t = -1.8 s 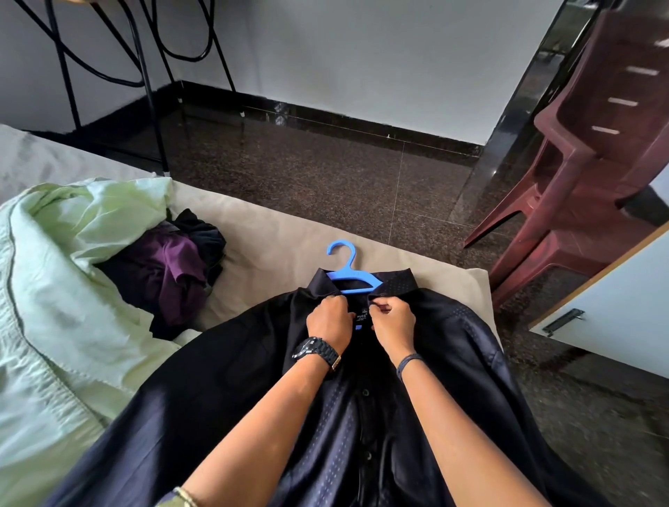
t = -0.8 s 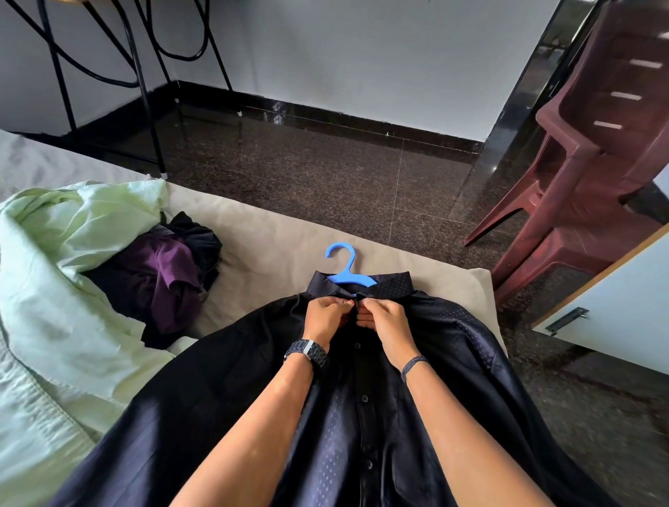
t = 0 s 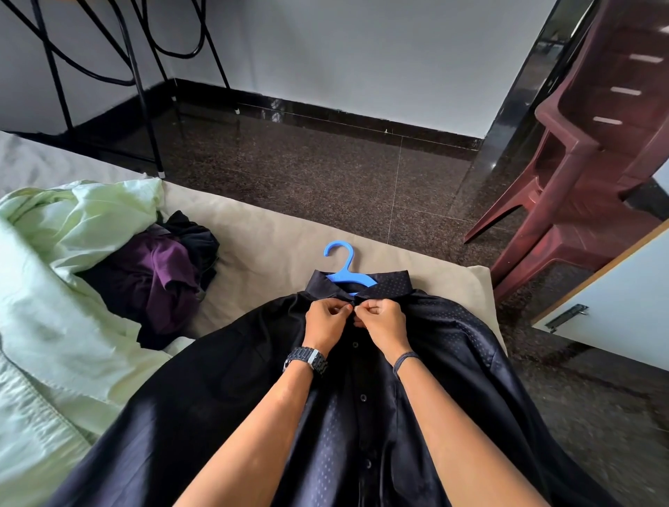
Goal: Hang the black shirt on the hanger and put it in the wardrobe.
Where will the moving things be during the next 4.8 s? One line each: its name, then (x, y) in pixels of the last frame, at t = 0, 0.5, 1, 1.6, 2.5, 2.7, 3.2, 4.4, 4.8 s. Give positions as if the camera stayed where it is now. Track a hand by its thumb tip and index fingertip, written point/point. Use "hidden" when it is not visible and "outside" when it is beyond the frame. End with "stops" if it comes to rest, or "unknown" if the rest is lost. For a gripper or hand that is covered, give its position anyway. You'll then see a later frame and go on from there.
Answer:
black button-up shirt: (361, 410) (360, 411) (360, 410) (360, 394) (370, 367) (385, 363) (524, 290) hidden hidden
blue plastic hanger: (347, 275) (347, 275) (347, 275) (347, 277) (391, 236) (414, 212) outside hidden hidden
left hand: (348, 306)/(353, 308) (342, 307)/(343, 319) (343, 315)/(339, 315) (327, 289)/(328, 278) (353, 254)/(350, 243) (343, 229)/(343, 216) outside unknown
right hand: (355, 308)/(354, 312) (353, 307)/(359, 320) (372, 314)/(369, 311) (387, 293)/(386, 280) (402, 255)/(431, 252) (427, 232)/(464, 230) outside unknown

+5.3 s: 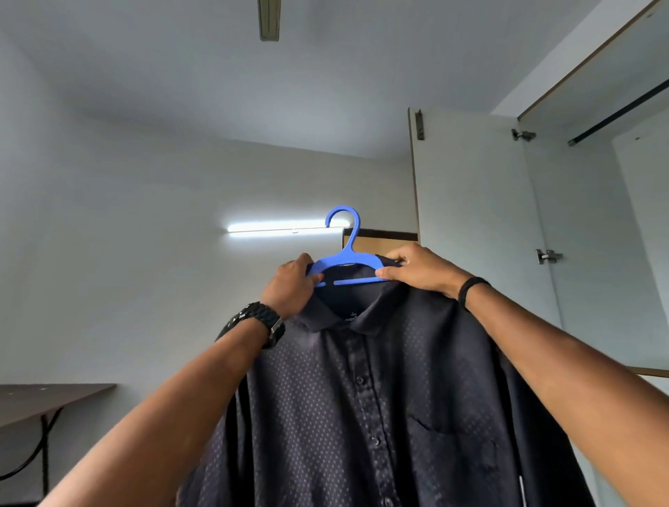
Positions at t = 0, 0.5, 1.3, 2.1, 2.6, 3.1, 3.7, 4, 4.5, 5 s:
black button-up shirt: (376, 413) (376, 397) (547, 377) outside outside outside outside outside outside outside
blue plastic hanger: (347, 256) (369, 242) (513, 279) (663, 109) outside outside outside outside outside outside
left hand: (318, 271)/(311, 270) (339, 253)/(330, 254) (523, 318)/(516, 299) (664, 133)/(658, 132) outside outside outside outside outside outside
right hand: (373, 270)/(386, 280) (441, 286)/(436, 288) (590, 305)/(584, 307) outside outside outside outside outside outside outside

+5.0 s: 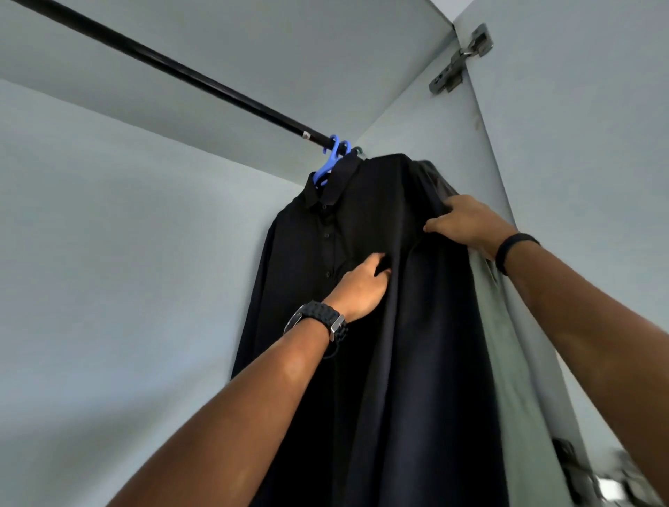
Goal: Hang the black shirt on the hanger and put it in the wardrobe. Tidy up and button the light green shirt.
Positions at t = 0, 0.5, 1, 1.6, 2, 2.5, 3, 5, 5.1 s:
black button-up shirt: (371, 340) (425, 385) (658, 439) hidden hidden hidden hidden hidden hidden
left hand: (394, 264)/(391, 250) (441, 364)/(431, 335) unknown
right hand: (421, 223)/(432, 217) (476, 315)/(479, 297) outside unknown

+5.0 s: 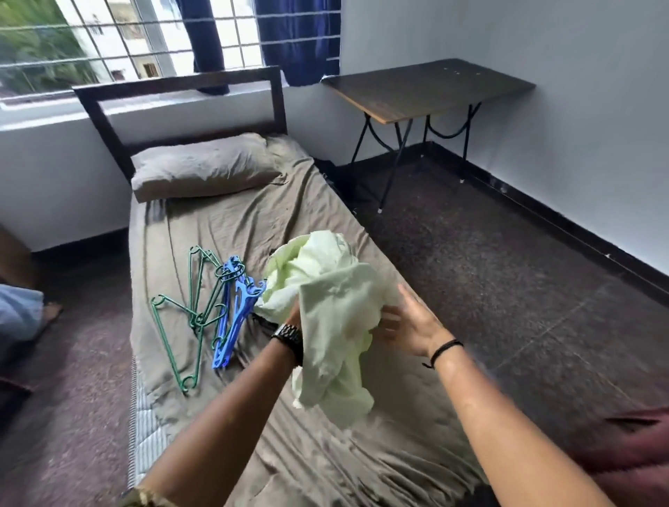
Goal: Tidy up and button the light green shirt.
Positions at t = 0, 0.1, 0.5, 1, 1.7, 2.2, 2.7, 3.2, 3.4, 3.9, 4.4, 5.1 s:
light green shirt: hidden (321, 320) (329, 316) (413, 224) (486, 208) (516, 241) (518, 256) (480, 215) (479, 181) (455, 182) (546, 194) (530, 201)
right hand: (392, 281)/(381, 310) (376, 290)/(357, 310) (393, 260)/(377, 267) outside outside outside outside outside outside outside outside unknown

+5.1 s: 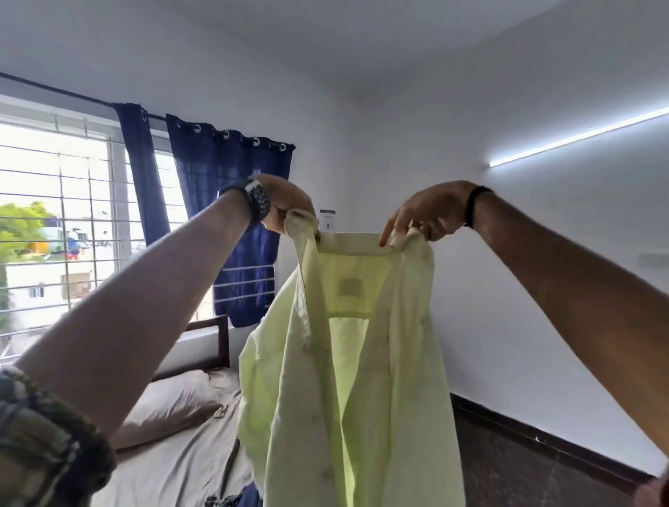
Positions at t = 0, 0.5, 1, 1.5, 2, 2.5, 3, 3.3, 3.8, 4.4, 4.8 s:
light green shirt: (355, 376) outside outside outside outside outside outside outside outside (389, 457) (398, 457)

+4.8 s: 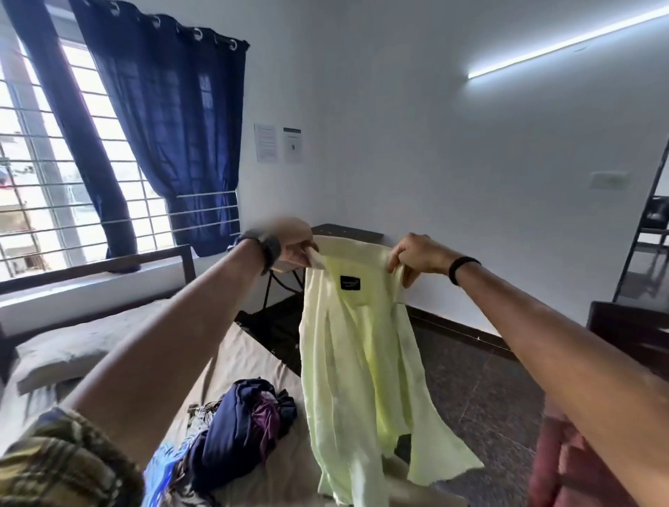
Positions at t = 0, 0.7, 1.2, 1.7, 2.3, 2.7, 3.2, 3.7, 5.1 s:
light green shirt: (361, 366) (334, 347) (306, 491) outside outside outside outside outside outside
left hand: (311, 249)/(315, 252) (312, 195)/(302, 182) (293, 373)/(288, 376) (298, 429)/(297, 414) (297, 483)/(303, 481) (310, 488)/(308, 487) (312, 489)/(312, 487) (311, 490)/(311, 490) (306, 493)/(308, 492)
right hand: (411, 257)/(391, 272) (381, 191)/(391, 201) (339, 376)/(341, 374) (329, 430)/(329, 415) (313, 492)/(321, 490) (320, 491)/(322, 491) (319, 486)/(317, 483) (318, 490)/(316, 490) (311, 493)/(309, 491)

